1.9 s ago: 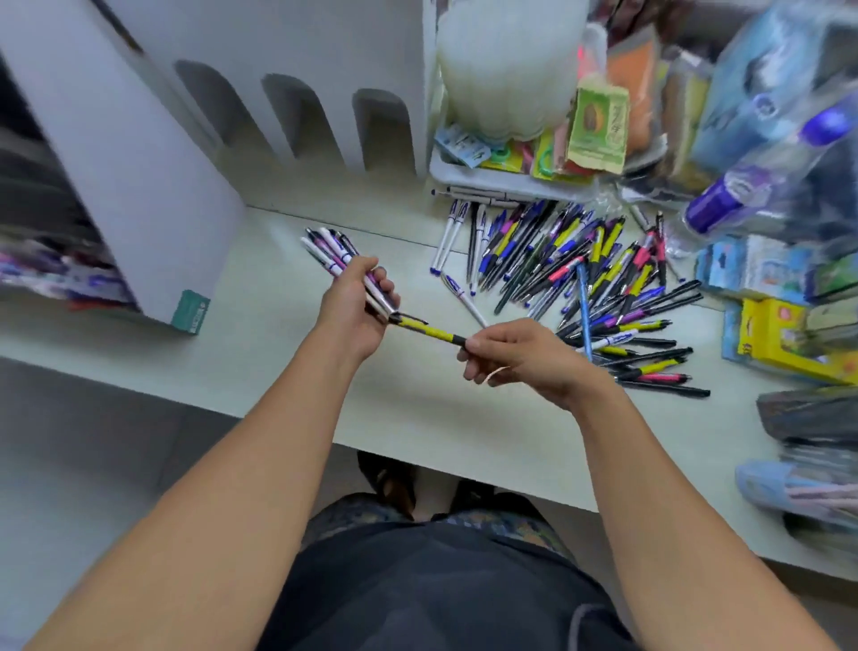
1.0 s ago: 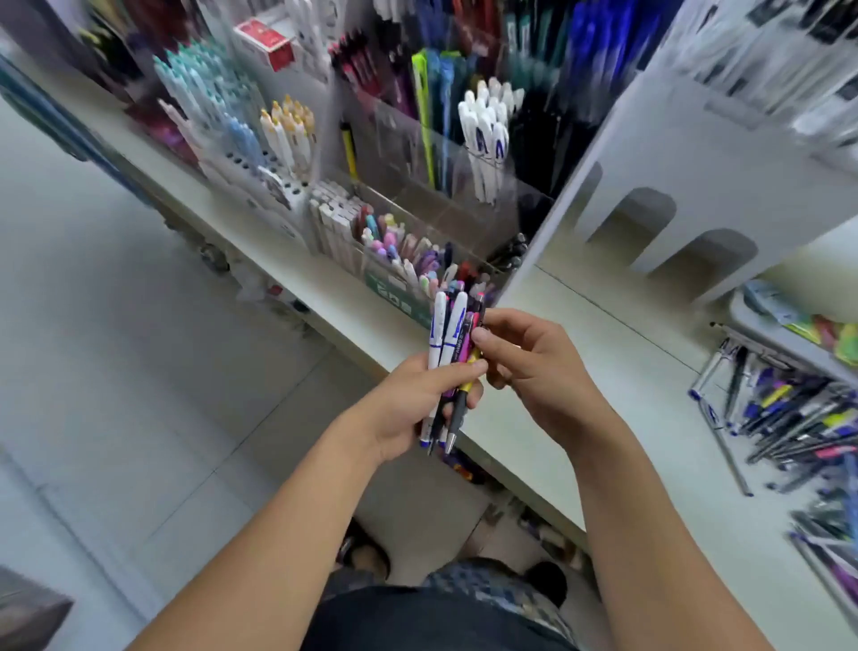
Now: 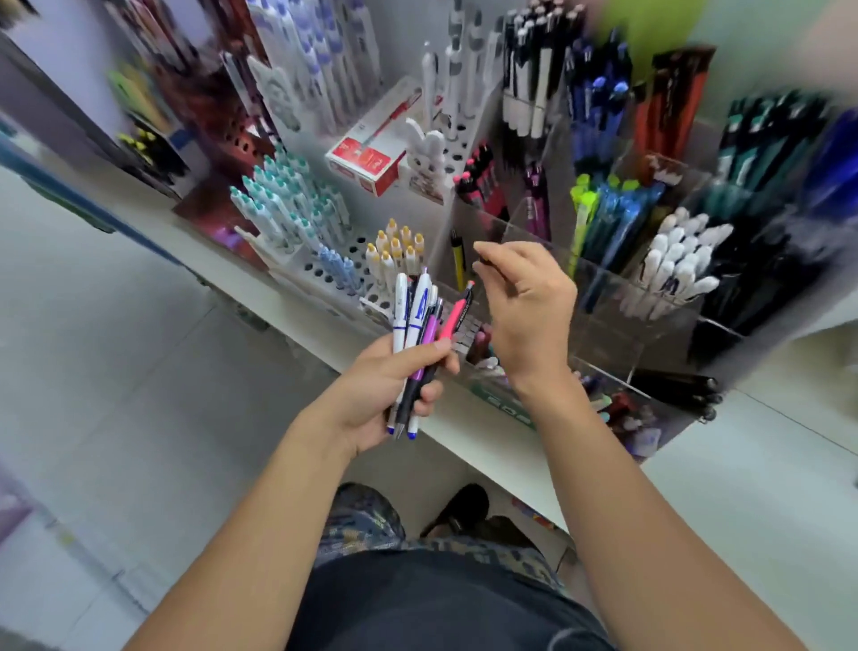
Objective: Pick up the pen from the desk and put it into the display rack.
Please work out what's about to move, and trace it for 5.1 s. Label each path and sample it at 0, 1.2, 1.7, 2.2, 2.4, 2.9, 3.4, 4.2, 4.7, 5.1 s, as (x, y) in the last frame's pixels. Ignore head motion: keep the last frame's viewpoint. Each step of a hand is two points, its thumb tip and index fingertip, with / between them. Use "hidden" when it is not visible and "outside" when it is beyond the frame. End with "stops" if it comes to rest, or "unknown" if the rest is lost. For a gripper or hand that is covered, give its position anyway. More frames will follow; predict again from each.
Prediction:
bunch of white and blue pens: (408, 349) (401, 247) (427, 262) (446, 260) (447, 249) (435, 219) (435, 232) (552, 272) (756, 310) (735, 271)
pink and black pen: (445, 333) (510, 178) (490, 182) hidden hidden hidden hidden hidden hidden hidden
purple and black pens: (424, 349) (438, 260) (479, 282) (501, 274) (511, 270) (529, 206) (543, 205) stops
pink and black pen: hidden hidden (456, 235) (467, 235) (466, 223) (459, 183) (460, 198) (512, 246) (573, 269) (593, 259)
left hand: (454, 349)/(456, 343) (435, 255)/(469, 258) (474, 249)/(473, 279) (487, 254)/(488, 269) (490, 243)/(495, 253) (476, 211)/(490, 211) (476, 221)/(474, 240) (542, 270)/(561, 273) (606, 278)/(589, 297) (623, 259)/(644, 266)
right hand: (486, 262)/(483, 243) (504, 175)/(521, 152) (484, 218)/(491, 227) (510, 215)/(548, 185) (516, 229)/(553, 189) (540, 191)/(538, 181) (487, 198)/(491, 188) (576, 223)/(589, 214) (840, 284)/(857, 279) (772, 238)/(783, 241)

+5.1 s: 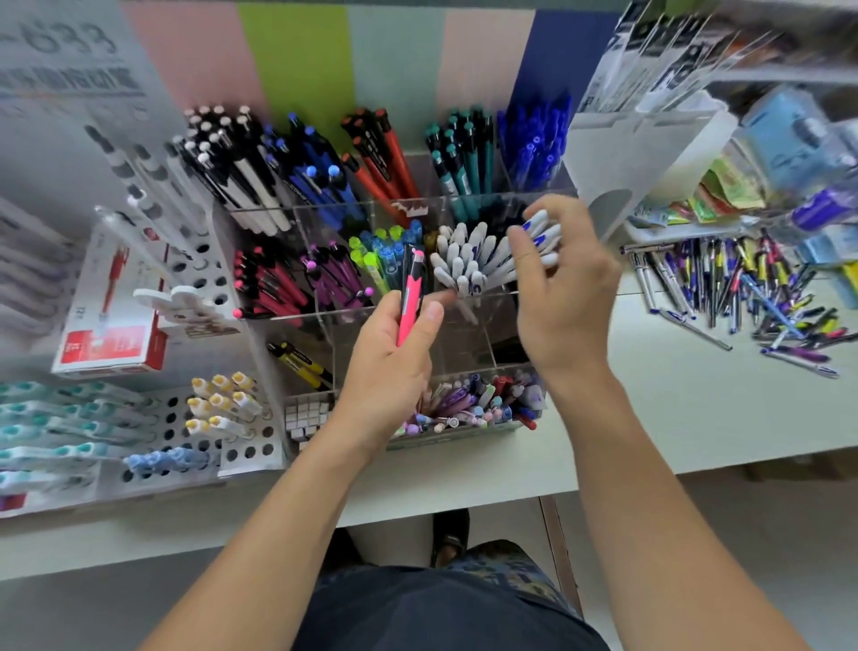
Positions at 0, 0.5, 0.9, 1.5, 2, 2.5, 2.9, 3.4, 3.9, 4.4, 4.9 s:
bunch of white and blue pens: (509, 260) (470, 261) hidden hidden hidden hidden hidden hidden hidden hidden hidden
pink and black pen: (409, 309) (408, 308) (385, 328) (311, 264) hidden hidden hidden hidden hidden hidden hidden
black pen: hidden hidden (381, 300) (258, 354) (266, 330) (632, 193) (528, 260) hidden hidden hidden hidden
pile of assorted pens: (737, 289) (737, 289) (737, 289) (737, 289) (737, 289) (737, 289) (737, 289) (737, 289) (737, 289) (800, 272) (777, 279)
left hand: (431, 297)/(449, 290) (438, 308)/(446, 290) (417, 349)/(408, 342) (262, 353)/(286, 330) (274, 341)/(302, 322) (449, 330)/(461, 313) (459, 320)/(470, 307) (704, 375)/(709, 375) (692, 302)/(652, 279) (700, 266)/(659, 245) (699, 267)/(653, 262)
right hand: (515, 226)/(522, 223) (465, 275)/(481, 226) (407, 287)/(425, 280) (320, 247)/(319, 208) (278, 276)/(276, 298) (643, 174)/(641, 166) (519, 262)/(525, 264) (734, 362)/(733, 365) (785, 317)/(790, 310) (761, 268)/(773, 245) (751, 279)/(753, 256)

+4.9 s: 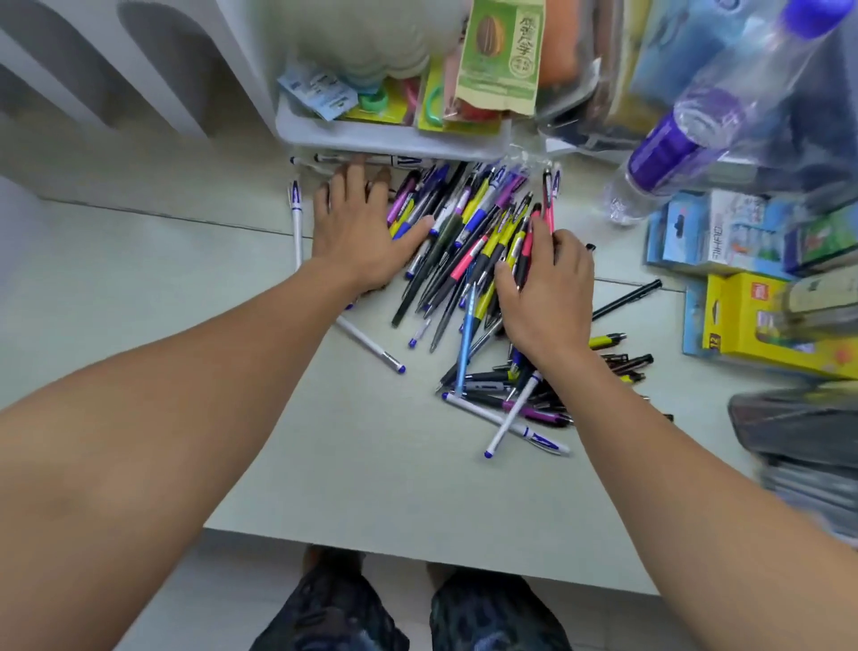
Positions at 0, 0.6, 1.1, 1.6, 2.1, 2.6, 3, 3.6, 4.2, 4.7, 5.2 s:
pile of assorted pens: (476, 262) (464, 265) (459, 299) (469, 289) (465, 276) (477, 273) (495, 276) (478, 283) stops
long black pen: hidden hidden hidden hidden hidden hidden hidden (422, 268) (248, 246) (139, 219) (67, 287)
blue capped pen: hidden hidden hidden hidden hidden hidden hidden hidden (255, 230) (130, 219) (56, 289)
dark green pen: hidden hidden hidden hidden hidden hidden hidden hidden (292, 238) (180, 208) hidden
yellow and black pen: hidden hidden hidden hidden hidden hidden hidden hidden (274, 262) (158, 237) (92, 305)
light blue pen: (466, 338) (466, 338) (466, 338) (466, 338) (466, 338) (437, 352) (413, 362) (374, 379) (263, 353) (141, 335) (73, 414)
white pen with blue clip: hidden hidden hidden hidden hidden hidden hidden (337, 415) (282, 427) (292, 314) (129, 310)
pink and black pen: hidden hidden hidden hidden hidden hidden hidden (423, 295) (293, 265) (180, 237) (107, 292)
left hand: (426, 215)/(376, 193) (426, 221)/(385, 201) (393, 302)/(351, 227) (411, 361)/(343, 278) (404, 352)/(341, 301) (454, 322)/(396, 277) (449, 310)/(408, 274) (404, 319)/(382, 334) (291, 298)/(282, 313) (176, 275)/(198, 285) (132, 340)/(147, 351)
right hand: (505, 258)/(542, 217) (484, 228)/(535, 199) (537, 325)/(609, 306) (498, 324)/(580, 310) (451, 355)/(459, 349) (455, 352)/(458, 350) (472, 361)/(472, 358) (447, 329)/(437, 356) (297, 396)/(295, 398) (293, 339)/(265, 325) (165, 420)/(96, 292)

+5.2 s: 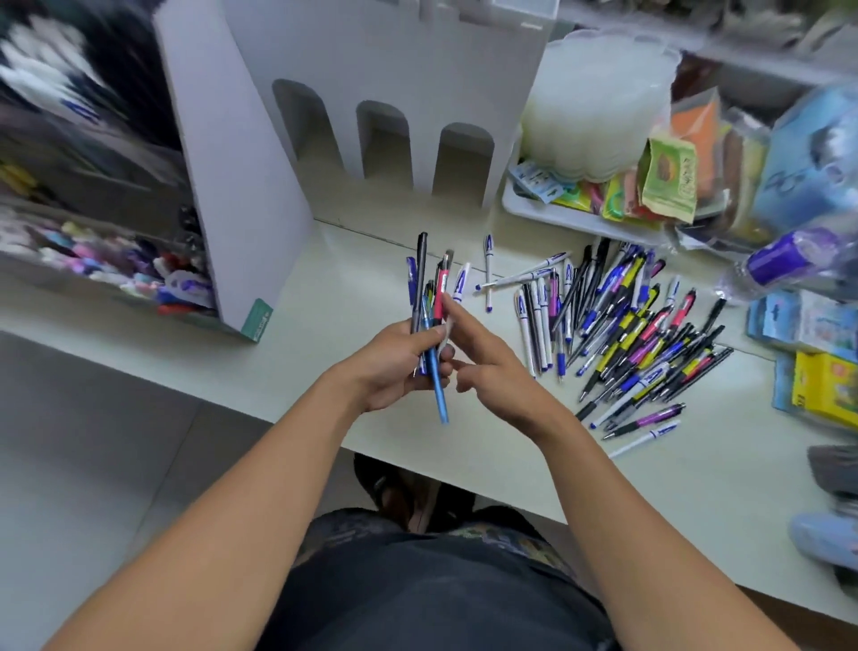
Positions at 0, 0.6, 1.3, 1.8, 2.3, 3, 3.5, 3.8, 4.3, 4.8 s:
long black pen: (418, 289) (273, 304) (16, 218) (82, 5) hidden hidden hidden hidden hidden hidden
blue capped pen: (412, 289) (295, 310) (93, 240) (35, 157) (81, 182) (90, 199) (180, 179) (172, 192) (163, 223) (163, 223)
dark green pen: hidden hidden hidden (35, 130) (77, 159) (83, 172) (86, 180) (77, 173) outside outside
yellow and black pen: (429, 302) (304, 331) hidden hidden (58, 207) (92, 220) (79, 208) (69, 202) (11, 155) outside
light blue pen: (434, 365) (262, 420) outside outside (14, 206) (16, 224) (18, 236) (4, 234) outside outside
white pen with blue clip: (453, 309) (318, 342) (50, 261) (20, 170) (45, 197) (67, 223) (62, 208) (47, 203) outside outside
pink and black pen: (441, 295) (314, 328) (57, 235) (13, 160) (39, 186) (66, 211) (58, 197) (43, 191) outside outside
left hand: (448, 328)/(454, 336) (308, 364)/(305, 368) (59, 261)/(38, 289) outside/(22, 217) (24, 208)/(17, 218) (45, 222)/(68, 228) (34, 215)/(55, 226) (17, 205)/(43, 224) outside outside
right hand: (461, 381)/(435, 294) (279, 242)/(277, 198) (15, 167)/(12, 140) outside (29, 21)/(58, 4) (5, 148)/(30, 161) (147, 157)/(133, 153) (112, 147)/(142, 153) outside outside

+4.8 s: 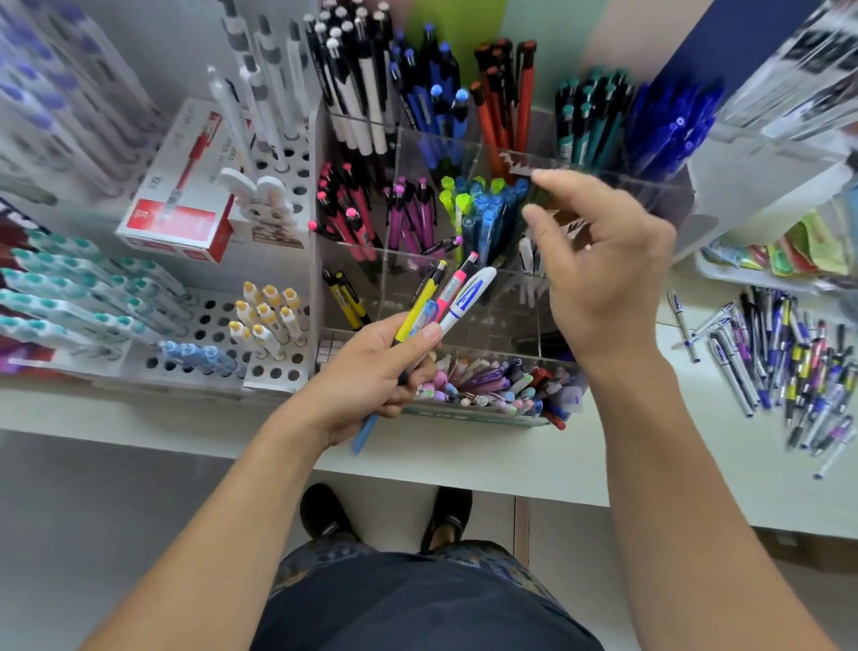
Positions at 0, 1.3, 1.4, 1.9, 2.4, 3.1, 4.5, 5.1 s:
yellow and black pen: (418, 306) (341, 293) stops
light blue pen: (395, 369) (307, 393) (322, 375) (457, 332) (558, 212) (484, 248) hidden hidden
white pen with blue clip: (459, 306) (355, 320) (368, 310) (451, 290) (397, 289) (393, 270) (598, 248) hidden
pink and black pen: (448, 293) (342, 315) (353, 305) (439, 280) (382, 289) (378, 278) (504, 224) (500, 271)
left hand: (441, 323)/(444, 342) (337, 347)/(347, 368) (351, 341)/(353, 360) (472, 344)/(452, 319) (399, 312)/(407, 329) (393, 298)/(395, 318) (497, 256)/(539, 271) (493, 292)/(510, 282)
right hand: (539, 203)/(544, 169) (395, 280)/(375, 255) (421, 275)/(398, 259) (476, 302)/(469, 313) (617, 172)/(601, 161) (514, 212)/(529, 168) (600, 229)/(624, 192) (526, 228)/(516, 234)

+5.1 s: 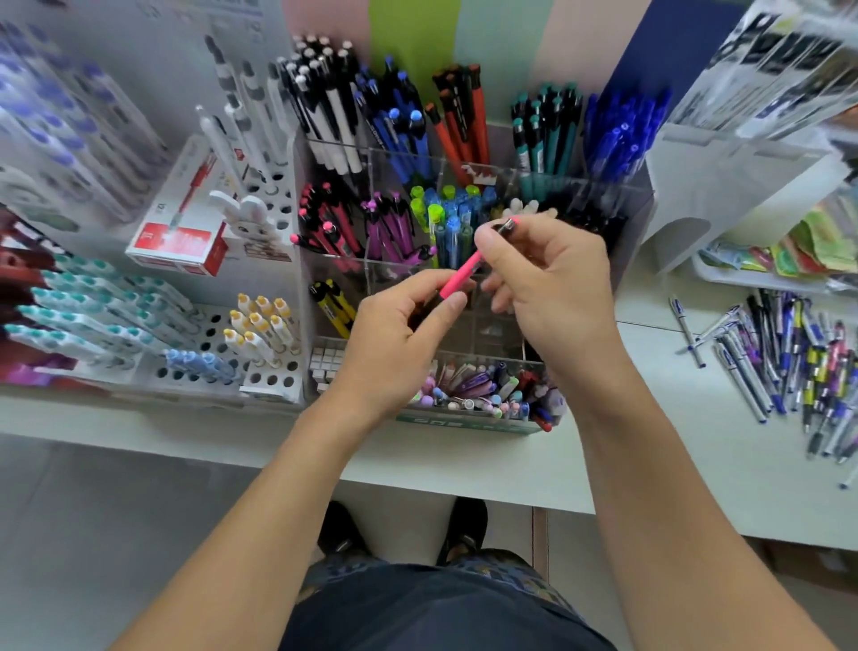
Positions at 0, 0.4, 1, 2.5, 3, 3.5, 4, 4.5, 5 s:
pink and black pen: (463, 273) (426, 233) (337, 178) hidden hidden hidden hidden hidden hidden
bunch of blue, white and black pens: hidden hidden hidden hidden (749, 352) (773, 404) (835, 433) (791, 455) (603, 471)
left hand: (459, 293)/(474, 283) (349, 291)/(347, 273) (302, 259)/(300, 223) (742, 361)/(675, 342) (785, 378)/(725, 354) (770, 398)/(778, 406) (846, 445)/(854, 446) (818, 452)/(813, 454) (644, 442)/(636, 457)
right hand: (483, 231)/(474, 238) (443, 211)/(452, 185) (343, 138)/(342, 103) (827, 410)/(819, 419) (830, 401)/(823, 406) (826, 386)/(820, 393) (845, 360)/(814, 358) (786, 363)/(760, 387) (602, 370)/(588, 364)

